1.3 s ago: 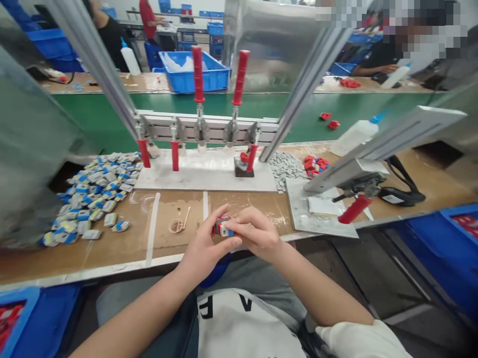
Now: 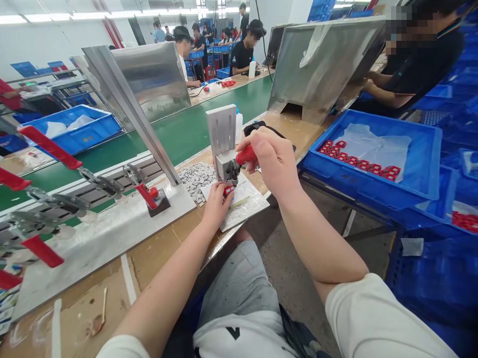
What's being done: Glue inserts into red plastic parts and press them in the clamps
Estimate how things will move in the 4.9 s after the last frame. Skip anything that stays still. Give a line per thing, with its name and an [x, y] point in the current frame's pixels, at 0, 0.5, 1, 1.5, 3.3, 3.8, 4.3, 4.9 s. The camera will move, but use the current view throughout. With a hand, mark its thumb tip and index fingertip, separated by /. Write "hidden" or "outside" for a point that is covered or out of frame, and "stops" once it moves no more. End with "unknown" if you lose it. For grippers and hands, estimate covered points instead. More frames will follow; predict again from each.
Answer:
red lever of single press: [247, 154] [257, 177] [257, 175] hidden [249, 204] stops
red toggle clamp handle: [146, 196] [146, 196] [146, 196] [146, 196] [134, 180] [137, 194] [139, 208] [139, 208]
right hand: [251, 132]/[241, 159] [272, 178]/[248, 174] [274, 173]/[250, 169] unknown

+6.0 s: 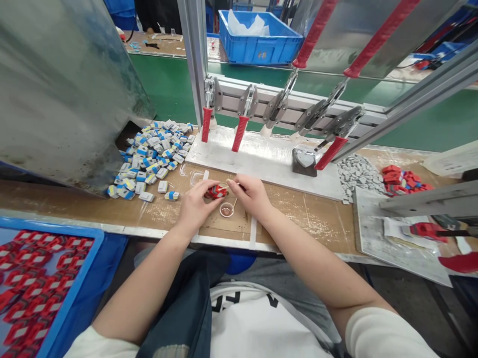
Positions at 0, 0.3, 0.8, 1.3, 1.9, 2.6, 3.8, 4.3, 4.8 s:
red plastic part: [217, 191] [218, 190] [217, 189] [216, 189] [218, 187] [217, 187] [200, 175] [239, 163] [237, 163]
grey, blue and yellow insert: [172, 196] [172, 196] [172, 196] [172, 196] [172, 196] [172, 196] [235, 174] [246, 171] [240, 170]
thin wooden glue stick: [227, 185] [227, 186] [229, 203] [232, 190] [230, 186] [230, 189] hidden hidden hidden
left hand: [222, 197]/[222, 185] [221, 195]/[221, 183] [220, 196]/[219, 180] [222, 197]/[220, 182] [222, 197]/[222, 183] [221, 195]/[218, 182] [208, 162]/[218, 166] [226, 155]/[236, 166] [224, 159]/[233, 171]
right hand: [227, 181]/[236, 194] [227, 182]/[236, 194] [227, 200]/[244, 209] [234, 182]/[245, 195] [231, 179]/[241, 192] [231, 183]/[243, 197] [236, 176]/[232, 170] [248, 174]/[241, 167] [239, 176]/[236, 168]

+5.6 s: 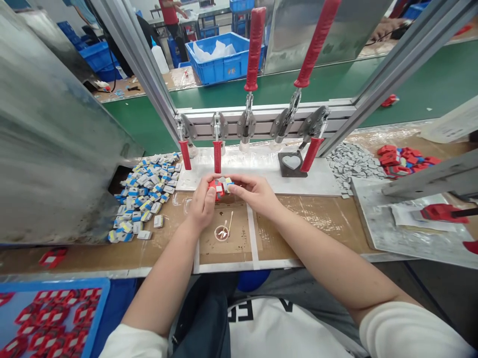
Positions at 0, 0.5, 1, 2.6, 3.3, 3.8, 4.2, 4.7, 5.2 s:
red plastic part: [217, 187] [217, 187] [225, 186] [296, 151] [294, 155] stops
red plastic part: [53, 258] [53, 258] [53, 258] [53, 258] [53, 258] [53, 258] [50, 267] [130, 253] [215, 201]
grey, blue and yellow insert: [229, 185] [224, 186] [236, 188] [298, 160] [293, 161] stops
red toggle clamp handle: [311, 154] [311, 154] [311, 154] [368, 92] [322, 148] [314, 155] stops
left hand: [212, 188]/[219, 177] [215, 190]/[219, 175] [234, 191]/[230, 163] [306, 154]/[297, 147] [303, 158]/[298, 150] [294, 226]/[306, 206] [59, 254]/[36, 278] [129, 269]/[122, 254] [220, 212]/[215, 200]
right hand: [227, 188]/[221, 178] [224, 191]/[217, 183] [239, 192]/[227, 178] [388, 82]/[348, 98] [321, 166]/[317, 159] [306, 178]/[300, 161] [259, 226]/[263, 229] [221, 226]/[234, 230] [222, 227]/[239, 226]

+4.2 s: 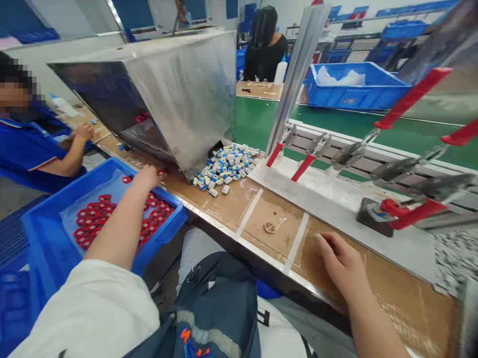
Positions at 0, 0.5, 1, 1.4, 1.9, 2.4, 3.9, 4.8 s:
red plastic part: [161, 175] [204, 194] [273, 199] [269, 202] [270, 201] [270, 200] [288, 183] [290, 188]
grey, blue and yellow insert: [226, 189] [226, 189] [226, 189] [226, 189] [226, 189] [226, 189] [313, 192] [304, 191]
thin wooden glue stick: hidden [275, 216] [277, 221] [287, 199] [288, 201] [287, 206] hidden hidden
left hand: [174, 170]/[161, 176] [211, 200]/[210, 190] [277, 208]/[277, 197] [275, 210]/[278, 201] [276, 209]/[278, 200] [275, 208]/[278, 199] [291, 190]/[293, 174] [293, 195]/[298, 183]
right hand: [312, 238]/[311, 244] [273, 218]/[283, 228] [277, 218]/[292, 227] [293, 193]/[297, 207] [293, 196]/[298, 208] [291, 201]/[298, 215] [305, 199]/[303, 183] [307, 189]/[291, 187]

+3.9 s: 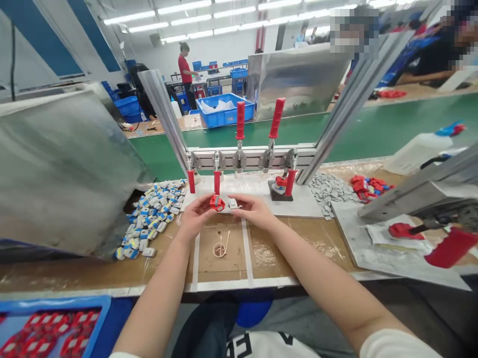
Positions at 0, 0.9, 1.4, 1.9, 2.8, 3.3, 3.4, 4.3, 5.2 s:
red plastic part with insert: [401, 230] [401, 230] [401, 230] [401, 230] [401, 230] [421, 271] [425, 281] outside [435, 273]
red plastic part: [217, 203] [223, 204] [216, 201] [258, 233] [367, 231] [393, 217] [393, 218] [408, 229] [409, 231]
grey, blue and yellow insert: [233, 203] [228, 205] [221, 206] [261, 243] [367, 227] [401, 230] hidden hidden hidden
red lever of single press: [450, 248] [450, 248] [450, 248] [450, 248] [450, 248] [450, 248] [450, 248] outside [447, 244]
left hand: [217, 211]/[214, 195] [223, 212]/[223, 199] [226, 213]/[219, 194] [264, 247]/[255, 222] [373, 217]/[368, 225] [417, 222]/[401, 213] [414, 228]/[404, 219] [421, 244]/[412, 225] [421, 244]/[413, 228]
right hand: [231, 213]/[226, 198] [229, 203]/[220, 205] [219, 211]/[214, 205] [284, 244]/[278, 248] outside [410, 266]/[406, 264] [439, 267]/[433, 265] outside [431, 264]/[419, 254]

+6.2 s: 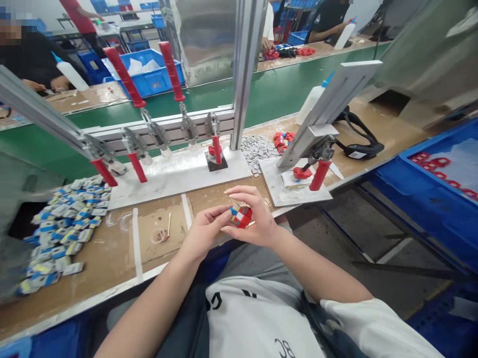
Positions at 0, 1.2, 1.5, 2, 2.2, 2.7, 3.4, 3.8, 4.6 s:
red plastic part with insert: [240, 216] hidden hidden hidden hidden hidden [257, 110] stops
red lever of single press: [320, 175] [320, 175] [320, 175] [323, 173] [345, 177] [364, 170] [338, 182] [338, 182] [337, 178]
right hand: [223, 228]/[231, 197] [245, 100]/[245, 104] [260, 160]/[255, 162] [316, 181]/[325, 180] [338, 176]/[341, 172] [368, 175]/[357, 159] unknown

